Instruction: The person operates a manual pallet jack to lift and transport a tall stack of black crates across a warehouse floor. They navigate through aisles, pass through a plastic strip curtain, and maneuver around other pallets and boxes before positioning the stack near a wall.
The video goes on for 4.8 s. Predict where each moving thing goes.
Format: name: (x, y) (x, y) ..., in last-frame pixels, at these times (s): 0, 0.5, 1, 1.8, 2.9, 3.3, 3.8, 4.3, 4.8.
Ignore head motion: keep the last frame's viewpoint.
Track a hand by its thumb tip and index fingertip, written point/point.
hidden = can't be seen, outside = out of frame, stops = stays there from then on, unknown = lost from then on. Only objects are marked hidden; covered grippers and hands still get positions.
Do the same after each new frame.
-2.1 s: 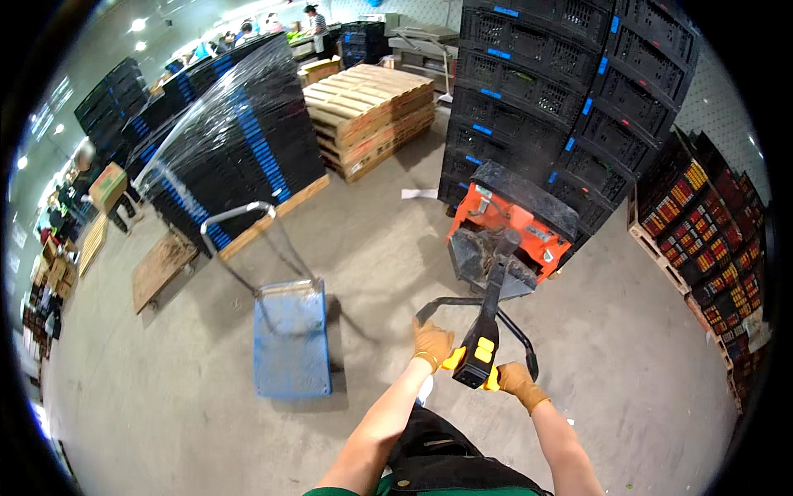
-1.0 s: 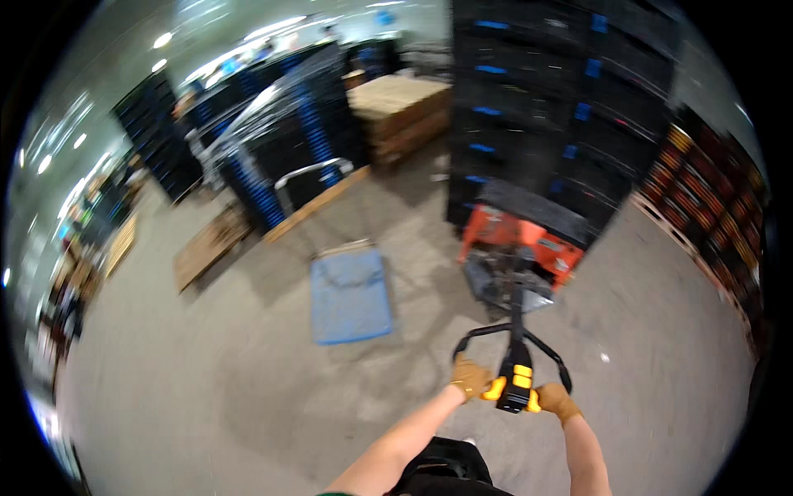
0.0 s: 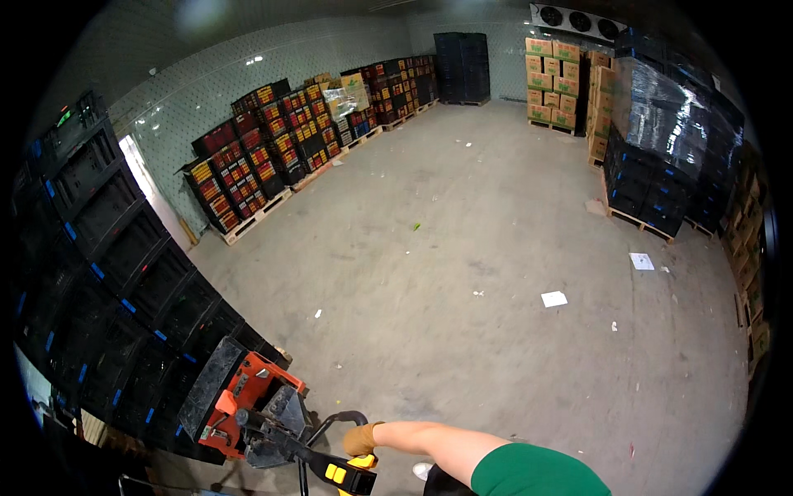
orange pallet jack: (254, 409) (297, 425) (355, 434) (406, 485) (405, 458) (445, 465) (505, 473) (554, 456) (597, 487)
tall stack of black crates on a pallet: (111, 291) (154, 317) (174, 335) (111, 380) (154, 323) (165, 315) (267, 378) (460, 445) outside
left hand: outside outside outside outside outside outside outside outside (649, 495)/outside
right hand: (367, 454)/(362, 450) (429, 454)/(427, 451) (476, 460)/(468, 458) (542, 457)/(537, 456) (538, 482)/(534, 481) (567, 477)/(562, 476) (603, 471)/(597, 471) (612, 471)/(609, 469) (660, 447)/(658, 448)

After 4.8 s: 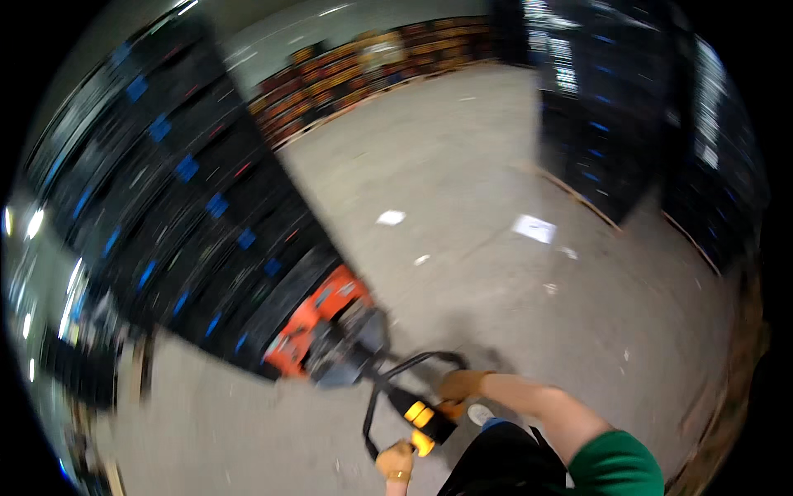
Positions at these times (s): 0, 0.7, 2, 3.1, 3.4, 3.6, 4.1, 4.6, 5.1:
orange pallet jack: (327, 335) (333, 320) (372, 330) (356, 329) (361, 333) (361, 338) (356, 365) (342, 379) (306, 377)
tall stack of black crates on a pallet: (186, 205) (217, 211) (258, 170) (255, 138) (260, 132) (267, 131) (285, 150) (280, 156) (243, 164)
left hand: (402, 440)/(400, 448) (434, 440)/(430, 445) (383, 457)/(378, 456) (309, 428)/(310, 426) (299, 425)/(300, 424) (290, 430)/(291, 429) (278, 439)/(277, 436) (255, 424)/(255, 421) (242, 416)/(239, 411)
right hand: (448, 399)/(445, 397) (493, 406)/(492, 400) (469, 476)/(471, 471) (354, 468)/(360, 463) (336, 471)/(343, 469) (324, 478)/(331, 475) (304, 492)/(313, 491) (264, 478)/(274, 481) (230, 463)/(252, 471)

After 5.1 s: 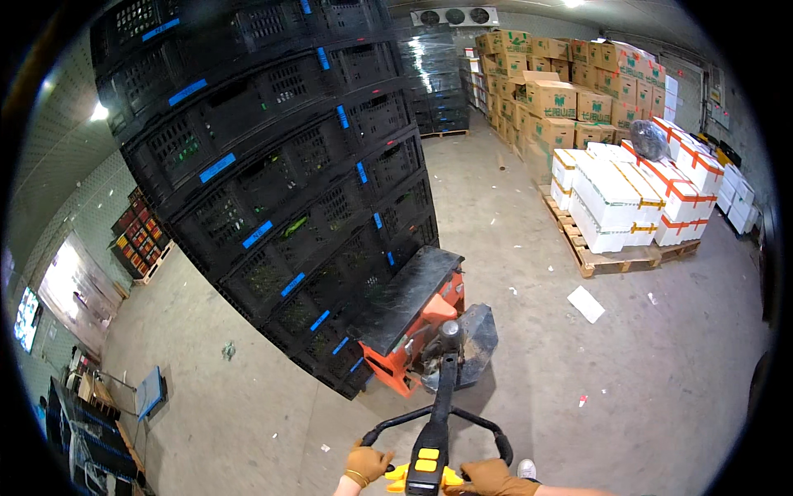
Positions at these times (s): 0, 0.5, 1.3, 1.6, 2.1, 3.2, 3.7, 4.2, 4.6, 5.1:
orange pallet jack: (428, 329) (391, 341) (369, 378) (361, 392) (346, 419) (352, 455) (374, 453) (367, 461) (325, 428) (321, 428)
tall stack of black crates on a pallet: (285, 180) (238, 186) (197, 219) (186, 237) (174, 260) (196, 317) (209, 314) (198, 315) (190, 274) (193, 271)
left hand: (395, 456)/(380, 465) outside/(427, 494) (532, 468)/(515, 461) (535, 461)/(514, 462) (491, 473)/(470, 484) (514, 495)/outside (563, 479)/(556, 485) outside outside outside
right hand: (452, 490)/(469, 475) (505, 462)/(511, 443) (513, 398)/(518, 380) (511, 395)/(510, 377) (459, 412)/(452, 396) (499, 445)/(487, 433) (548, 431)/(541, 422) (545, 448)/(532, 440) (477, 447)/(467, 435) (468, 456)/(459, 444)

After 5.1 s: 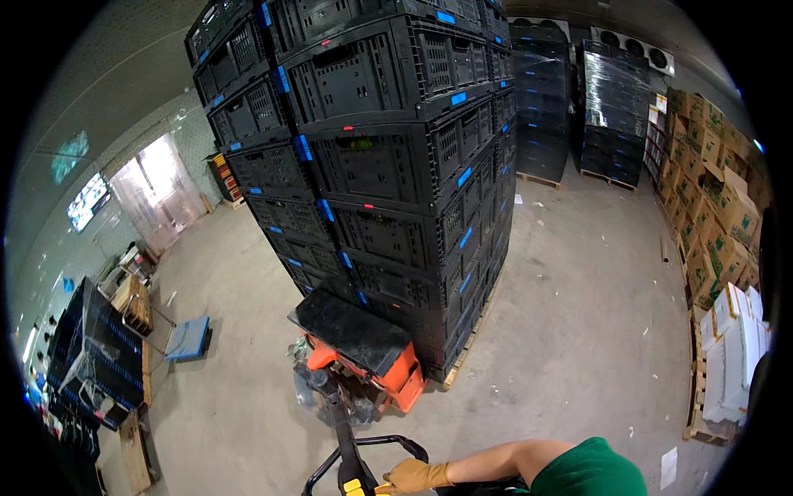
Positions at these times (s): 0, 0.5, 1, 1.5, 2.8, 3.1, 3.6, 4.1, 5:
orange pallet jack: (351, 363) (355, 367) (375, 349) (373, 347) (398, 353) (412, 356) (415, 361) (428, 368) (462, 375)
tall stack of black crates on a pallet: (372, 174) (373, 170) (401, 168) (402, 165) (446, 159) (472, 159) (484, 168) (501, 146) (536, 149)
left hand: outside outside outside outside (305, 429)/(303, 421) (294, 408)/(295, 402) (310, 385)/(314, 375) (361, 407)/(367, 400) (397, 451)/(403, 448)
right hand: (381, 494)/(397, 482) outside/(406, 490) (423, 490)/(438, 478) outside/(409, 495) (323, 480)/(322, 494) (289, 462)/(305, 460) (305, 429)/(300, 438) (364, 464)/(365, 467) outside

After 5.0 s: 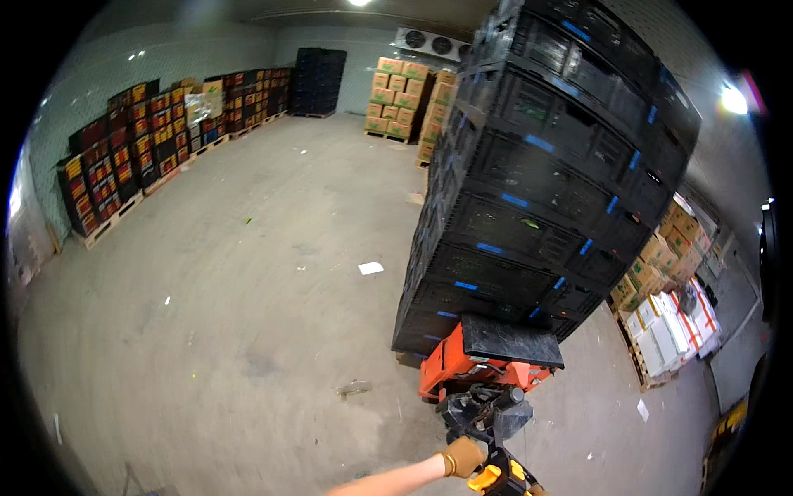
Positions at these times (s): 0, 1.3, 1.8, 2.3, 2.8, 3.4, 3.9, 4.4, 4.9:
orange pallet jack: (486, 381) (457, 358) (455, 354) (448, 354) (435, 361) (438, 348) (421, 327) (418, 333) (432, 347)
tall stack of black crates on a pallet: (539, 192) (488, 159) (489, 150) (477, 142) (465, 146) (469, 138) (452, 126) (445, 128) (453, 183)
left hand: (474, 467)/(474, 462) outside outside/(449, 495) outside/(431, 492) outside (368, 473)/(345, 469) (292, 432)/(281, 421) (265, 440)/(254, 428) (264, 450)/(262, 441)
right hand: outside/(529, 493) (525, 474)/(536, 467) (509, 473)/(520, 465) (492, 462)/(500, 464) (460, 477)/(471, 480) (412, 456)/(428, 457) (352, 415)/(370, 422) (336, 461)/(359, 465) (337, 477)/outside

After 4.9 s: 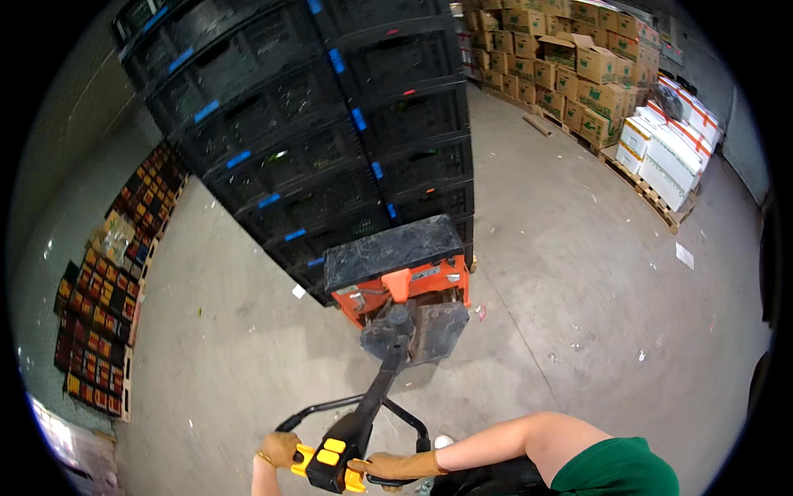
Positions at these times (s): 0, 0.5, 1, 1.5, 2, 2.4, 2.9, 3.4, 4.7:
orange pallet jack: (400, 295) (412, 288) (416, 273) (413, 251) (407, 243) (405, 241) (404, 242) (410, 247) (403, 241)
tall stack of black crates on a pallet: (328, 130) (345, 155) (355, 143) (345, 129) (336, 119) (336, 136) (338, 142) (345, 144) (347, 103)
left hand: (301, 455)/(296, 448) (305, 447)/(301, 437) (327, 422)/(323, 414) (410, 389)/(403, 386) (402, 388)/(395, 383) (394, 391)/(388, 387) (383, 399)/(378, 394) (401, 397)/(395, 393) (351, 372)/(345, 367)
right hand: (350, 461)/(373, 480) (357, 459)/(377, 480) (377, 430)/(400, 449) (467, 376)/(487, 370) (459, 381)/(476, 368) (455, 385)/(469, 369) (440, 375)/(466, 381) (460, 389)/(482, 378) (383, 325)/(403, 329)

